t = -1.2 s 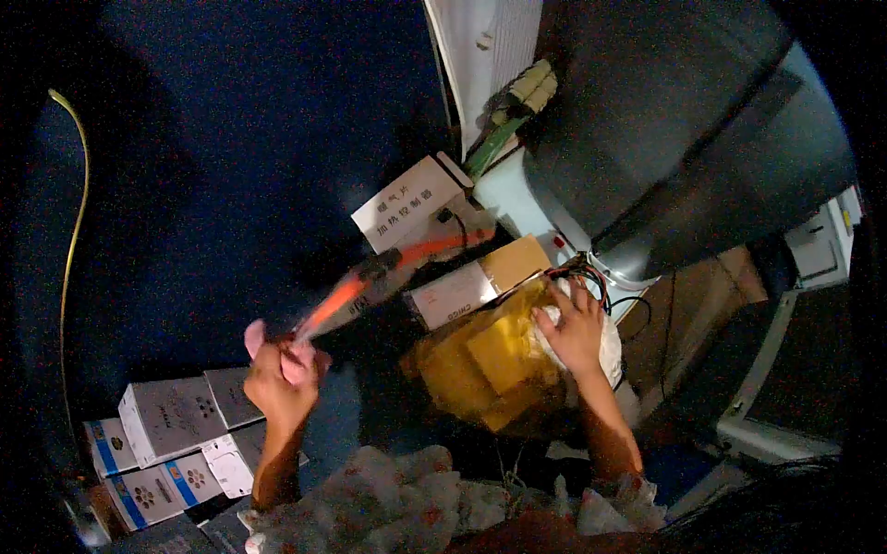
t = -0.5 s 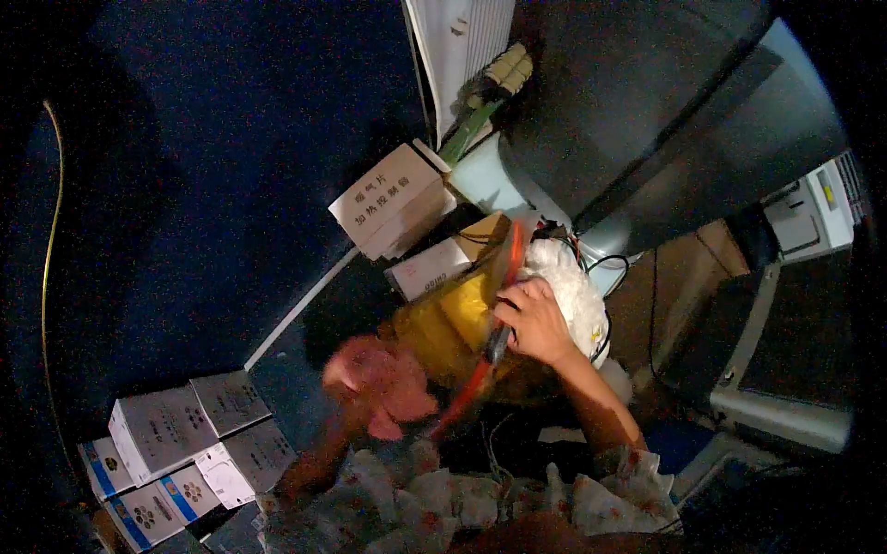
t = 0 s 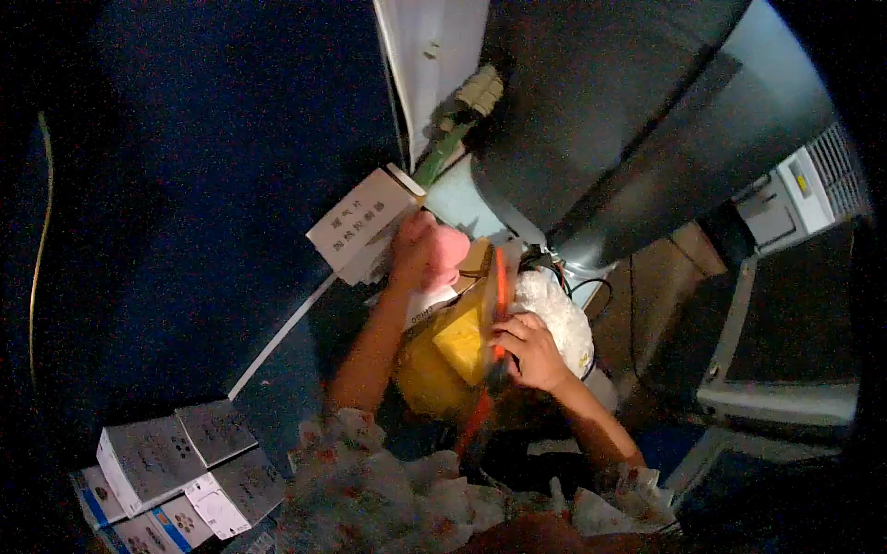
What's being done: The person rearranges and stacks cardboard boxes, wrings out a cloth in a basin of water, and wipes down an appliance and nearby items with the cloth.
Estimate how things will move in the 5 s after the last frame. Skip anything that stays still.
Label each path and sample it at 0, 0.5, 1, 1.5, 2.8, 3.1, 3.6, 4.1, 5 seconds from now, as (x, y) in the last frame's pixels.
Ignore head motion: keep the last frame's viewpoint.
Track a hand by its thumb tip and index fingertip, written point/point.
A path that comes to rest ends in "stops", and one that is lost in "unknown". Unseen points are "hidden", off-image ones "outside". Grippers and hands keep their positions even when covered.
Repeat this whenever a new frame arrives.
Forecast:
pink cloth: (443, 253) (477, 187) (480, 237) (485, 229) (457, 187) (446, 218) (459, 231) (442, 230) (496, 224)
long orange item in clear plastic sleeve: (496, 355) (504, 324) (475, 319) (476, 324) (489, 336) (487, 324) stops
left hand: (435, 229)/(420, 219) (480, 185)/(475, 165) (477, 227)/(481, 204) (481, 227)/(483, 217) (466, 175)/(462, 156) (460, 201)/(463, 179) (457, 232)/(459, 207) (441, 229)/(445, 206) (496, 215)/(492, 206)
right hand: (513, 357)/(496, 344) (511, 355)/(499, 340) (476, 371)/(460, 359) (478, 377)/(464, 367) (491, 394)/(481, 379) (492, 388)/(479, 374) (493, 384)/(478, 367) (493, 376)/(481, 367) (497, 377)/(481, 366)

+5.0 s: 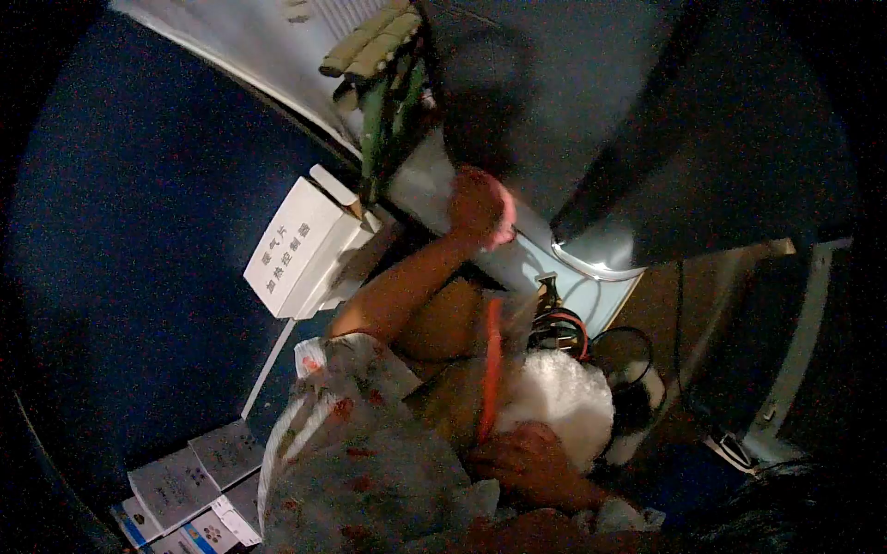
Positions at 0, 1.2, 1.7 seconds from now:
left hand: (497, 198)/(490, 185) (509, 225)/(513, 221) (499, 217)/(493, 225)

